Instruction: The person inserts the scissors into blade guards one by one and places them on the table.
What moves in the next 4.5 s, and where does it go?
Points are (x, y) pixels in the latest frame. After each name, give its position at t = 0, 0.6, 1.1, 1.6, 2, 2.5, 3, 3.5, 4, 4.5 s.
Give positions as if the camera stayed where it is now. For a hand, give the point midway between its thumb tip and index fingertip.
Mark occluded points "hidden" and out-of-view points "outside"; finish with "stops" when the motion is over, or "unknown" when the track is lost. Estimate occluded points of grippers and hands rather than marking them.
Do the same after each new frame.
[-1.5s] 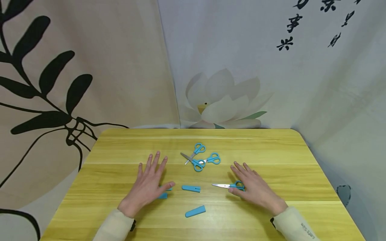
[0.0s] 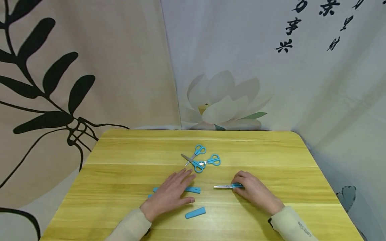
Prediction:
blue-handled scissors: (232, 187) (233, 184) (233, 184) (229, 183) (226, 181) (222, 181) (220, 181) stops
blue blade guard: (192, 189) (192, 189) (192, 190) (192, 188) (191, 184) (190, 181) (191, 182) stops
right hand: (228, 188) (230, 185) (230, 185) (226, 184) (223, 182) (219, 182) (218, 183) (217, 182) stops

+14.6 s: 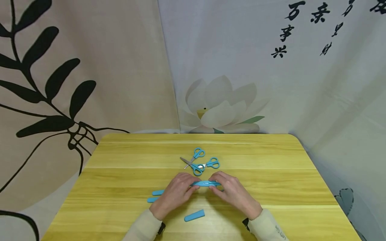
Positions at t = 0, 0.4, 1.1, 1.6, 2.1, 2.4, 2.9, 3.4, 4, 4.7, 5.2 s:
blue-handled scissors: (210, 183) (211, 184) (228, 176) (241, 171) stops
blue blade guard: (200, 183) (201, 184) (217, 177) (232, 172) (231, 170) (230, 170) stops
left hand: (197, 184) (198, 185) (193, 181) (177, 177) (165, 177) (156, 180) (149, 180) (145, 182) (144, 182) (149, 185) (156, 183)
right hand: (206, 185) (207, 185) (224, 178) (235, 173) (237, 172) (236, 172) (212, 165) (189, 165) (188, 168) (190, 167) (194, 165)

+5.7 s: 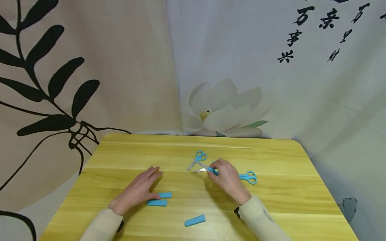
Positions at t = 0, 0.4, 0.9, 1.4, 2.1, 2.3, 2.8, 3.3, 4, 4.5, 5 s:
blue-handled scissors: (209, 169) (216, 171) (218, 173) (217, 175) (217, 176) (216, 178) (216, 182) (214, 186) (212, 188) stops
blue blade guard: (163, 195) (163, 195) (163, 190) (163, 189) (175, 185) (176, 185) (181, 186) (185, 187) (186, 187) (188, 186) (190, 186)
left hand: (158, 185) (162, 186) (164, 190) (163, 190) (175, 186) (176, 186) (179, 186) (183, 187) (184, 187) (186, 186) (188, 186)
right hand: (205, 171) (214, 173) (215, 175) (214, 177) (213, 179) (213, 180) (213, 184) (212, 188) (210, 189) stops

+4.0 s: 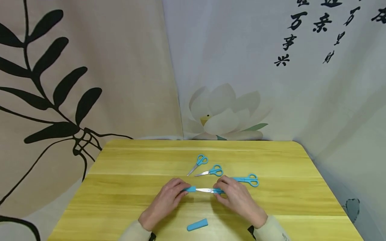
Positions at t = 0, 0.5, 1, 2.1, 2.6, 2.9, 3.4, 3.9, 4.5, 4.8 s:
blue blade guard: (188, 189) (189, 189) (191, 189) (193, 190) (194, 190) stops
left hand: (186, 190) (188, 189) (189, 189) (191, 190) (192, 189) stops

